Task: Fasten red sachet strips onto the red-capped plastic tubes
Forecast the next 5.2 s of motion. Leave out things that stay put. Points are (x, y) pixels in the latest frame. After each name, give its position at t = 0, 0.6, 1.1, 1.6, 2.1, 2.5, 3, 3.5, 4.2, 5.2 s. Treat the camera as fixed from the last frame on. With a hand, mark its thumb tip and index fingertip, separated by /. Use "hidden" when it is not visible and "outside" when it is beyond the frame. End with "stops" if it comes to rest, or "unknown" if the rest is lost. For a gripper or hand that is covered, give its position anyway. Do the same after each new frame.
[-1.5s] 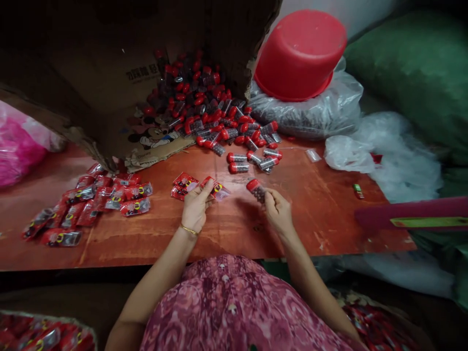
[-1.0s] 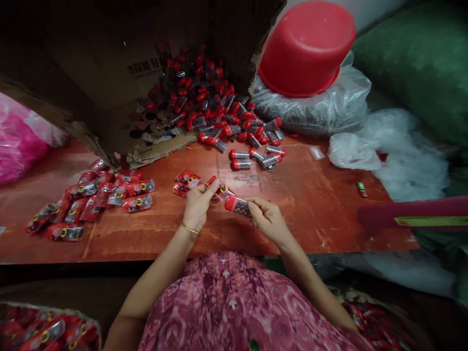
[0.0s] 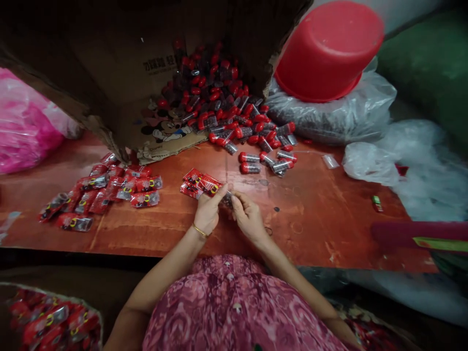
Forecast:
red printed sachet: (213, 187) (201, 189) (165, 182) (133, 175) stops
red-capped plastic tube: (224, 197) (208, 192) hidden hidden hidden hidden hidden hidden hidden hidden
red-capped plastic tube: (250, 168) (250, 168) (249, 179) (250, 191) (257, 191) (257, 191) (254, 196) (239, 209) (237, 200) (216, 190)
red printed sachet: hidden hidden hidden (198, 182) (216, 177) (218, 183) (219, 182) (222, 189) (222, 189) (206, 183)
left hand: (232, 185)/(228, 189) (224, 187)/(218, 190) (97, 167)/(133, 163) (196, 178)/(197, 177) (217, 186)/(211, 179) (227, 186)/(220, 191) (220, 177)/(216, 184) (226, 186)/(222, 193) (228, 190)/(224, 191) (220, 185)/(217, 186)
right hand: (231, 198)/(225, 195) (216, 198)/(218, 196) (244, 182)/(247, 174) (247, 194)/(251, 185) (223, 178)/(220, 188) (224, 187)/(217, 191) (254, 197)/(259, 193) (245, 204)/(243, 206) (243, 200)/(243, 199) (223, 199)/(227, 196)

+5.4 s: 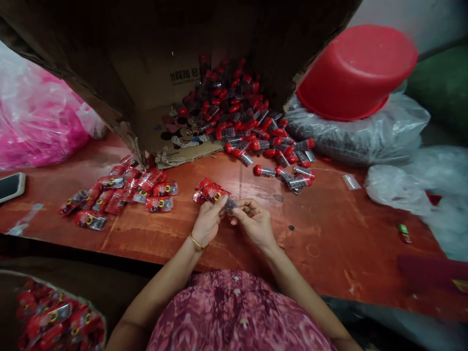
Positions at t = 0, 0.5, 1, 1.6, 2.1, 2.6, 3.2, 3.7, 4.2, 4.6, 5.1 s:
red-capped plastic tube: (225, 201) (230, 202) (202, 196) hidden hidden hidden hidden hidden hidden hidden hidden
red printed sachet: (216, 193) (217, 191) (195, 191) hidden hidden hidden hidden hidden hidden hidden hidden
red-capped plastic tube: (264, 171) (264, 171) (264, 171) (264, 203) (277, 207) (277, 207) (273, 211) (269, 227) (260, 224) (248, 215) (241, 211)
red printed sachet: hidden hidden hidden (212, 193) (229, 192) (237, 200) (236, 198) (242, 205) (244, 208) (236, 199) (230, 196)
left hand: (229, 195)/(230, 202) (235, 193)/(232, 196) (207, 189)/(207, 192) (216, 193)/(214, 189) (225, 194)/(226, 189) (245, 202)/(240, 204) (241, 194)/(236, 199) (244, 200)/(241, 207) (254, 211)/(248, 211) (251, 208)/(248, 207) (248, 204)/(246, 201)
right hand: (232, 208)/(236, 207) (235, 207)/(236, 205) (224, 200)/(229, 196) (255, 204)/(259, 198) (235, 194)/(232, 196) (246, 202)/(244, 214) (274, 215)/(277, 197) (280, 227)/(269, 230) (269, 222)/(263, 232) (256, 214)/(249, 222) (247, 209)/(240, 213)

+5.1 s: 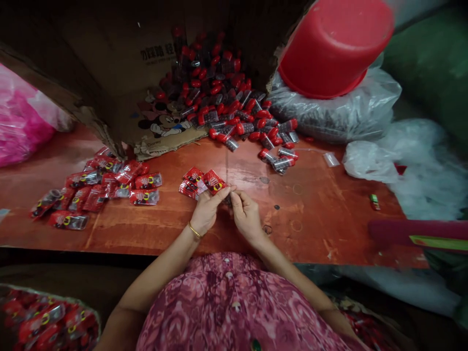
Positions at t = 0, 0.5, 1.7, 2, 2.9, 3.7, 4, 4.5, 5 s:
red-capped plastic tube: (225, 196) (224, 194) (206, 186) hidden hidden hidden hidden hidden hidden
red printed sachet: (215, 182) (214, 181) (198, 180) hidden hidden hidden hidden hidden hidden
red printed sachet: hidden hidden hidden hidden (209, 180) (217, 169) (225, 180) (234, 179) (228, 180)
left hand: (232, 188)/(230, 186) (228, 187)/(230, 189) (210, 185)/(215, 188) (113, 168)/(127, 171) (211, 181)/(213, 174) (213, 174)/(210, 167) (231, 182)/(229, 187) (239, 181)/(231, 183) (231, 179)/(226, 184)
right hand: (232, 193)/(226, 198) (231, 191)/(226, 197) (204, 190)/(213, 197) (264, 162)/(271, 155) unknown

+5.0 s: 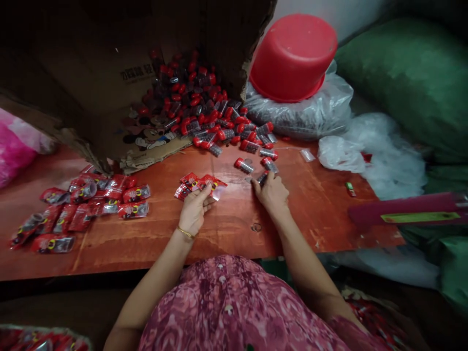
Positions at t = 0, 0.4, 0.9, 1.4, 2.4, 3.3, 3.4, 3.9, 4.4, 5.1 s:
red-capped plastic tube: (263, 179) (250, 199) (233, 203) (224, 197) (138, 183) hidden hidden hidden hidden hidden
red printed sachet: (214, 184) (213, 185) (218, 192) (215, 187) (132, 184) (143, 181) stops
red-capped plastic tube: (244, 166) (244, 166) (244, 166) (244, 166) (241, 165) (245, 182) (245, 182) (245, 182) (246, 183) (235, 216)
red printed sachet: hidden hidden hidden hidden hidden (203, 178) (207, 177) (209, 188) (211, 185) (217, 195)
left hand: (215, 183)/(213, 188) (212, 184)/(211, 189) (219, 188)/(218, 195) (225, 194)/(220, 192) (142, 175)/(151, 178) (202, 184)/(203, 177) (204, 185)/(201, 175) (215, 188)/(212, 192) (211, 183)/(210, 189) (218, 191)/(216, 197)
right hand: (255, 180)/(269, 177) (257, 199)/(252, 200) (239, 205)/(235, 207) (230, 199)/(227, 200) (231, 172)/(234, 168) (211, 184)/(208, 188) (210, 182)/(208, 189) (215, 190)/(213, 201) (248, 190)/(249, 181) (239, 204)/(241, 221)

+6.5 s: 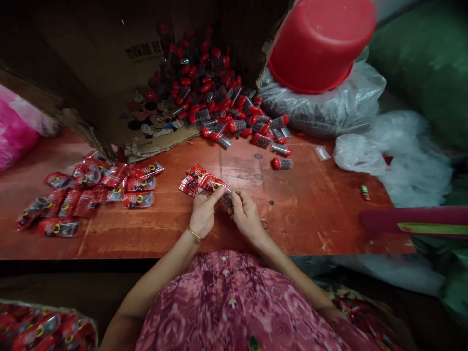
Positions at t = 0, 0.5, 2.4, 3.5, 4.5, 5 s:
red printed sachet: hidden hidden hidden (208, 175) (213, 167) (216, 172)
bunch of red-capped tubes: hidden hidden (201, 114) (267, 150) stops
left hand: (228, 188)/(223, 189) (228, 185)/(222, 186) (118, 173)/(91, 160) (212, 190)/(213, 175) (211, 167)/(209, 164) (219, 178)/(220, 186)

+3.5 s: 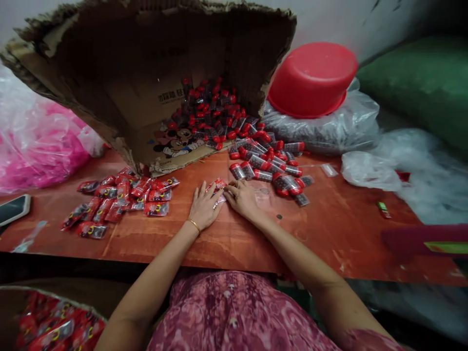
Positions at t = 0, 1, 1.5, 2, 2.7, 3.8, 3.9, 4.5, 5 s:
red-capped plastic tube: (238, 173) (238, 173) (238, 173) (238, 173) (251, 198) (240, 210) (239, 210) (235, 203) (233, 202)
left hand: (222, 203)/(223, 189) (221, 181)/(219, 179) (227, 189)/(229, 197) (221, 186)/(218, 191) (222, 185)/(220, 189) (231, 194)/(228, 193) (236, 196)/(230, 194) (231, 194)/(232, 198) (230, 191)/(231, 192)
right hand: (223, 192)/(223, 189) (237, 185)/(235, 183) (230, 188)/(228, 199) (228, 183)/(225, 199) (251, 200)/(245, 199) (242, 209)/(242, 219) (241, 208)/(239, 217) (232, 206)/(232, 207) (232, 205)/(230, 205)

